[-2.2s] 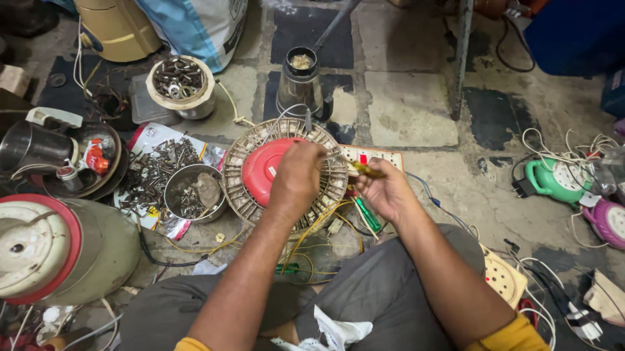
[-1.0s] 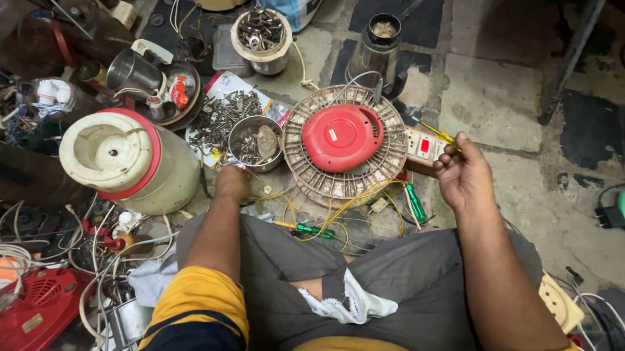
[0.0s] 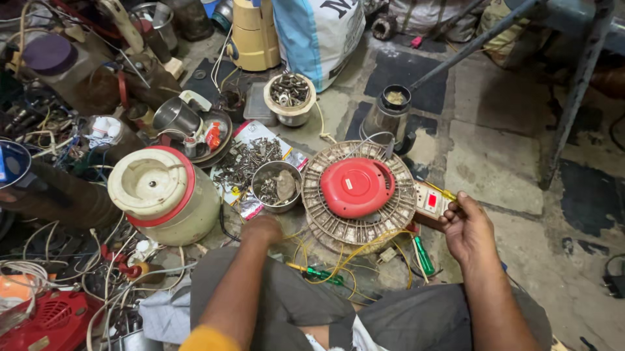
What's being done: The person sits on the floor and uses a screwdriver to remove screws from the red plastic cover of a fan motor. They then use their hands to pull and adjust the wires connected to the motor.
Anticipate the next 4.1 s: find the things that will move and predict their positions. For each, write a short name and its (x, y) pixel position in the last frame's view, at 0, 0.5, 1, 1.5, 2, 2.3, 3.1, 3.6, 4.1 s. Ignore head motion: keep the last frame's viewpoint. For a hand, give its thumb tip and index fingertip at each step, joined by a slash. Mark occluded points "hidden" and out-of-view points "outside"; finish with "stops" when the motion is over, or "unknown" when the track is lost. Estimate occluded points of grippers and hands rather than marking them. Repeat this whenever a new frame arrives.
yellow-handled screwdriver: (444, 193) (460, 195) (452, 196) (460, 196) (417, 184) (407, 184) hidden hidden hidden
fan grille with red motor cover: (358, 192) (358, 192) (358, 192) (356, 191) (354, 187) (353, 187) (352, 188) (349, 188) (345, 186)
left hand: (277, 235)/(269, 228) (260, 187)/(242, 191) (285, 184)/(265, 168) (369, 221)/(385, 174) (375, 217)/(382, 175) (374, 217)/(382, 174) (376, 218)/(381, 173) (384, 211)/(382, 174) (380, 209)/(383, 180)
right hand: (463, 194)/(460, 199) (457, 195)/(460, 189) (456, 190)/(456, 190) (454, 192)/(476, 178) (408, 183)/(422, 161) (396, 187)/(405, 164) (410, 165)/(395, 160) (398, 163)/(386, 159) (395, 157)/(385, 146)

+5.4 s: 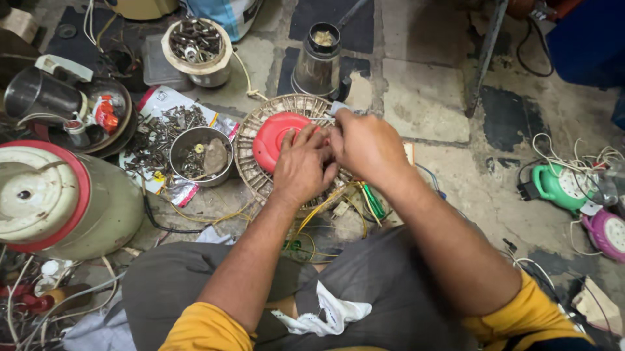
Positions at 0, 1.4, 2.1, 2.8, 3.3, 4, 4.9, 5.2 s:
right hand: (334, 131)/(340, 120) (340, 150)/(342, 139) (333, 157)/(335, 146) (334, 163)/(321, 149) (336, 163)/(324, 145) (335, 159)/(329, 146) (349, 159)/(319, 148) (333, 157)/(334, 149)

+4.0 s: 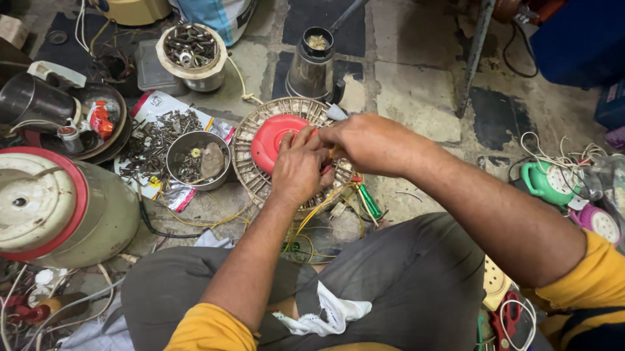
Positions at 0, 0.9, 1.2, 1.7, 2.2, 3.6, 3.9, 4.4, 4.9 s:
yellow-handled screwdriver: hidden hidden hidden hidden (340, 148) (363, 139) (375, 152) (370, 170) (366, 173)
right hand: (331, 158)/(325, 145) (345, 158)/(315, 148) (329, 157)/(329, 148) (325, 152)/(335, 140) (338, 157)/(329, 138) (362, 141)/(365, 130) (380, 149)/(385, 150) (377, 160)/(375, 169) (373, 169)/(373, 168)

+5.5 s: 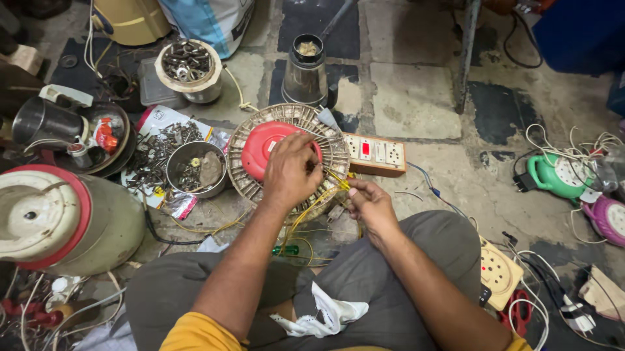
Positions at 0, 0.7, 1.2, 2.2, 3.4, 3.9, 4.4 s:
yellow-handled screwdriver: (344, 183) (341, 181) (365, 173) (372, 235) (405, 180) (401, 183) (393, 200)
fan grille with red motor cover: (286, 159) (279, 167) (275, 167) (289, 172) stops
white cloth: (327, 313) (327, 313) (327, 313) (330, 280) hidden hidden hidden
left hand: (317, 168)/(313, 164) (321, 161)/(317, 152) (301, 139)/(294, 137) (219, 221)/(216, 215) (355, 241)/(374, 226) (355, 254)/(375, 235) (354, 263)/(374, 243)
right hand: (351, 191)/(348, 183) (354, 185)/(348, 188) (376, 173)/(370, 179) (351, 244)/(348, 241) (390, 179)/(378, 178) (385, 181)/(376, 181) (378, 199)/(370, 197)

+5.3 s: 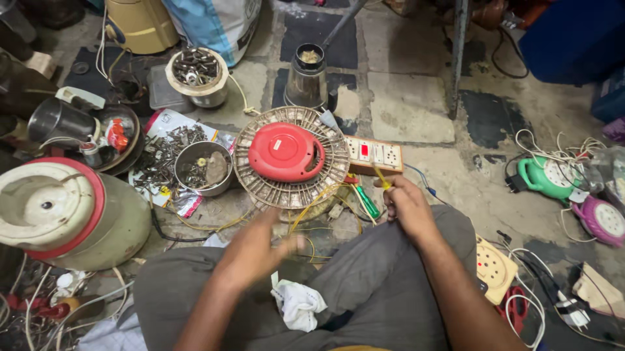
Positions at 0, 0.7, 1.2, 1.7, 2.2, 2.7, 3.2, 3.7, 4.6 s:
yellow-handled screwdriver: (384, 181) (399, 180) (325, 150) (318, 147) (319, 151) (312, 156) (304, 162) hidden hidden
fan grille with red motor cover: (289, 157) (298, 156) (286, 159) (279, 156) (277, 156) (276, 158) (274, 154) (282, 149) (287, 143)
left hand: (298, 243)/(277, 214) (279, 152)/(260, 128) (273, 151)/(276, 128) (274, 152)/(277, 128) (274, 151)/(277, 127) (276, 153)/(278, 127) (275, 151)/(277, 126) (275, 151)/(277, 126) (303, 175)/(302, 160)
right hand: (390, 191)/(377, 185) (396, 181)/(399, 171) (321, 156)/(324, 129) (313, 154)/(318, 131) (311, 156)/(319, 135) (294, 161)/(290, 141) (308, 140)/(296, 142) (305, 131)/(295, 126) (307, 131)/(294, 143)

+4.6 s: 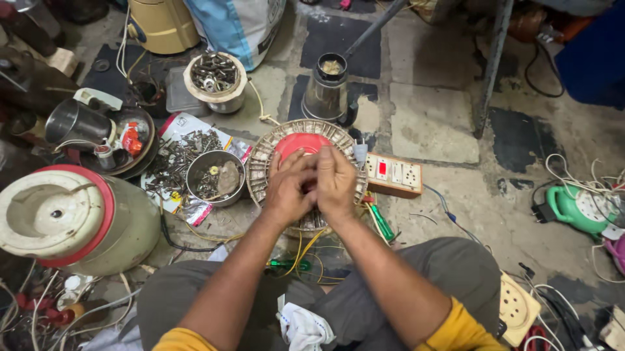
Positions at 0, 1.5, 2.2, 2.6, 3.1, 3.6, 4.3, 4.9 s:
left hand: (319, 194)/(318, 178) (321, 206)/(314, 181) stops
right hand: (326, 153)/(312, 163) (327, 187)/(311, 173) (328, 188)/(307, 183) (332, 188)/(307, 181) (323, 201)/(314, 174) (320, 188)/(310, 181) (324, 193)/(305, 183) (324, 191)/(305, 174)

